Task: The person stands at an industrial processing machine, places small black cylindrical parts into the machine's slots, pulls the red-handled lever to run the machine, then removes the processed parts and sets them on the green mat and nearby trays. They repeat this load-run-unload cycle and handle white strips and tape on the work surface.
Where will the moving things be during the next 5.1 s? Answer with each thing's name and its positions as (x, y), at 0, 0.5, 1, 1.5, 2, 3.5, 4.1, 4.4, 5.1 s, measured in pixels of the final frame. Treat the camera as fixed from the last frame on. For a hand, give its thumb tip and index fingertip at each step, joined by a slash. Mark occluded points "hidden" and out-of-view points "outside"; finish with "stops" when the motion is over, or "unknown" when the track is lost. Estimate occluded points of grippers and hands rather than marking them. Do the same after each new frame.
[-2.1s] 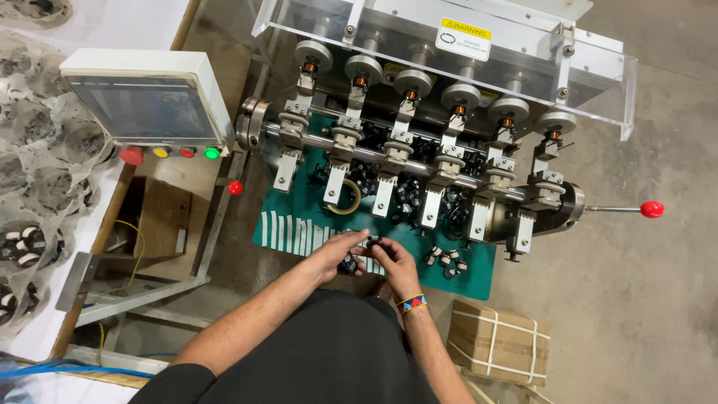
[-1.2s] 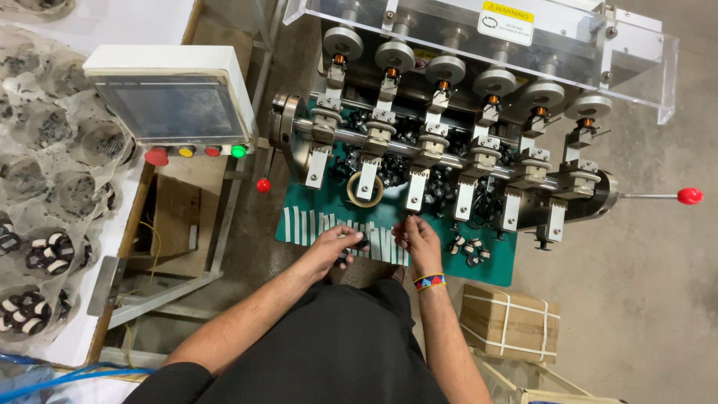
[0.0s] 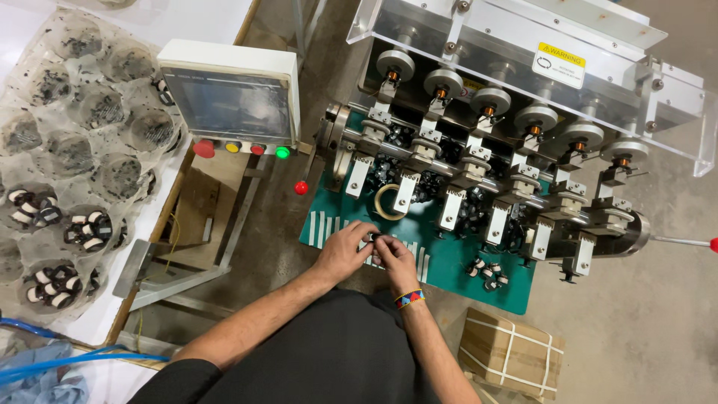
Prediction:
black plastic bobbin: (376, 239) (392, 221) stops
black plastic bobbin: (350, 255) (344, 250) (352, 231) (343, 224) (343, 207) (351, 202) stops
bunch of taped black coils: (488, 274) (488, 274) (488, 274) (488, 274) (488, 274) (483, 270) (471, 262) (461, 258) (466, 261)
left hand: (371, 246)/(371, 231) (347, 248)/(351, 244) (350, 226)/(349, 221) (339, 223)/(339, 223) (321, 224)/(327, 232) (313, 278)/(303, 278) (325, 311)/(315, 319) (330, 331)/(317, 342) (333, 333)/(324, 339)
right hand: (383, 241)/(378, 237) (401, 225)/(391, 222) (393, 227)/(381, 224) (346, 230)/(345, 221) (353, 211)/(346, 212) (453, 273)/(479, 255) (442, 272)/(460, 248) (438, 270)/(441, 250) (449, 272)/(452, 252)

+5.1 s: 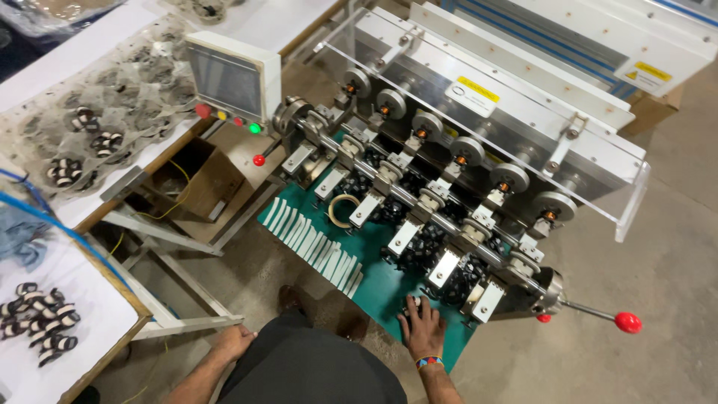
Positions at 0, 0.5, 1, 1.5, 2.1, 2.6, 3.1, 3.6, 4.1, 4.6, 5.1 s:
bunch of taped black coils: (416, 306) (412, 302) (414, 300) (353, 260) (159, 132) (156, 125) (152, 122) (152, 122) (152, 122) hidden hidden
roll of masking tape: (346, 211) (346, 211) (346, 211) (346, 211) (346, 211) (346, 211) (346, 211) (350, 212) (348, 291) (377, 352) (385, 350)
white tape strip: hidden hidden hidden hidden hidden hidden hidden hidden hidden (380, 331) (394, 322)
left hand: (266, 328)/(258, 333) (260, 333)/(254, 337) (249, 337)/(240, 342) (234, 322)/(230, 330) (230, 285)/(232, 290) (216, 294)/(218, 298) (237, 282)/(240, 288) (274, 278)/(274, 277) (340, 295)/(346, 275) (391, 316)/(389, 312) (403, 306)/(405, 301)
right hand: (401, 316)/(410, 295) (402, 305)/(409, 283) (401, 288)/(412, 270) (350, 264)/(356, 247) (166, 147)/(157, 129) (157, 138)/(154, 124) (221, 187)/(219, 170) (351, 230)/(357, 224) (345, 308)/(351, 302) (378, 341)/(363, 346) (392, 332)/(374, 342)

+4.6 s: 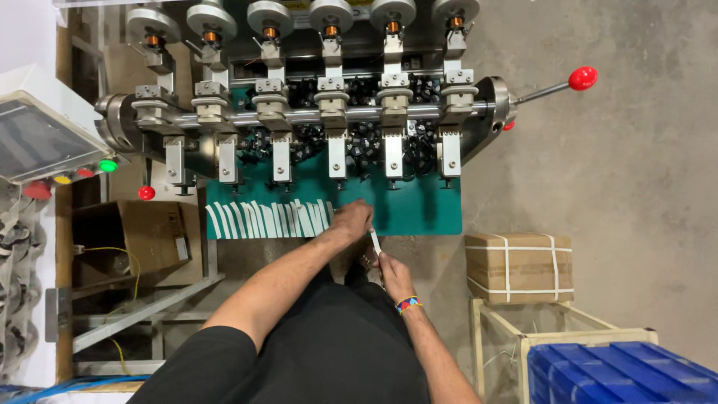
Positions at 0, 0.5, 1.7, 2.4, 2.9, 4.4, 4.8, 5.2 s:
roll of masking tape: (383, 260) (388, 254) (374, 255) (376, 257) (368, 252) (361, 262) (362, 253) (354, 258)
white tape strip: (375, 240) (381, 225) (380, 218) stops
white tape strip: hidden hidden hidden (371, 231) (365, 217) stops
white tape strip: hidden hidden hidden hidden hidden (354, 239) (356, 227) (353, 220)
left hand: (375, 222)/(371, 220) (379, 205)/(378, 201) (377, 211)/(372, 194) (372, 208)/(367, 201) (368, 222)/(359, 200) (356, 220)/(348, 219) (356, 193)/(352, 198) (351, 250)/(343, 232)
right hand: (379, 249)/(372, 261) (386, 233)/(378, 251) (370, 233)/(367, 253) (375, 241)/(363, 251) (358, 238)/(360, 253) (356, 245)/(347, 257) (354, 229)/(348, 250) (339, 254)/(344, 253)

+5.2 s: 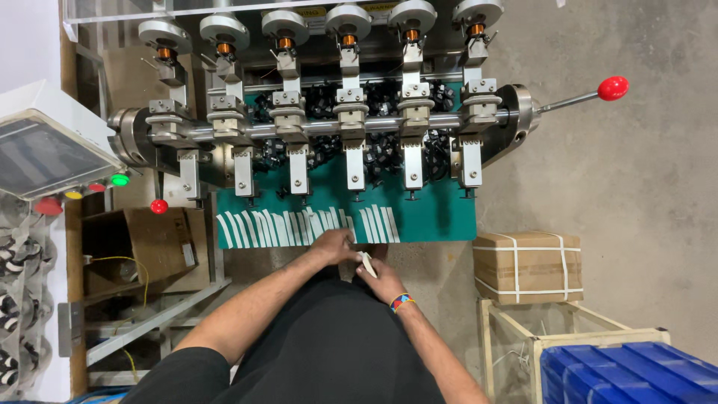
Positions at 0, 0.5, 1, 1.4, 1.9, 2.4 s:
roll of masking tape: (368, 265) (368, 264) (366, 258) (413, 276) (356, 227) (293, 172)
left hand: (365, 256)/(356, 239) (362, 212)/(358, 214) (362, 212)/(357, 198) (335, 242)/(329, 238) (276, 323)/(274, 322) (285, 310)/(291, 312)
right hand: (353, 262)/(357, 260) (365, 244)/(353, 257) (357, 239)/(355, 255) (398, 275)/(406, 271) (343, 241)/(342, 234) (335, 240)/(322, 214)

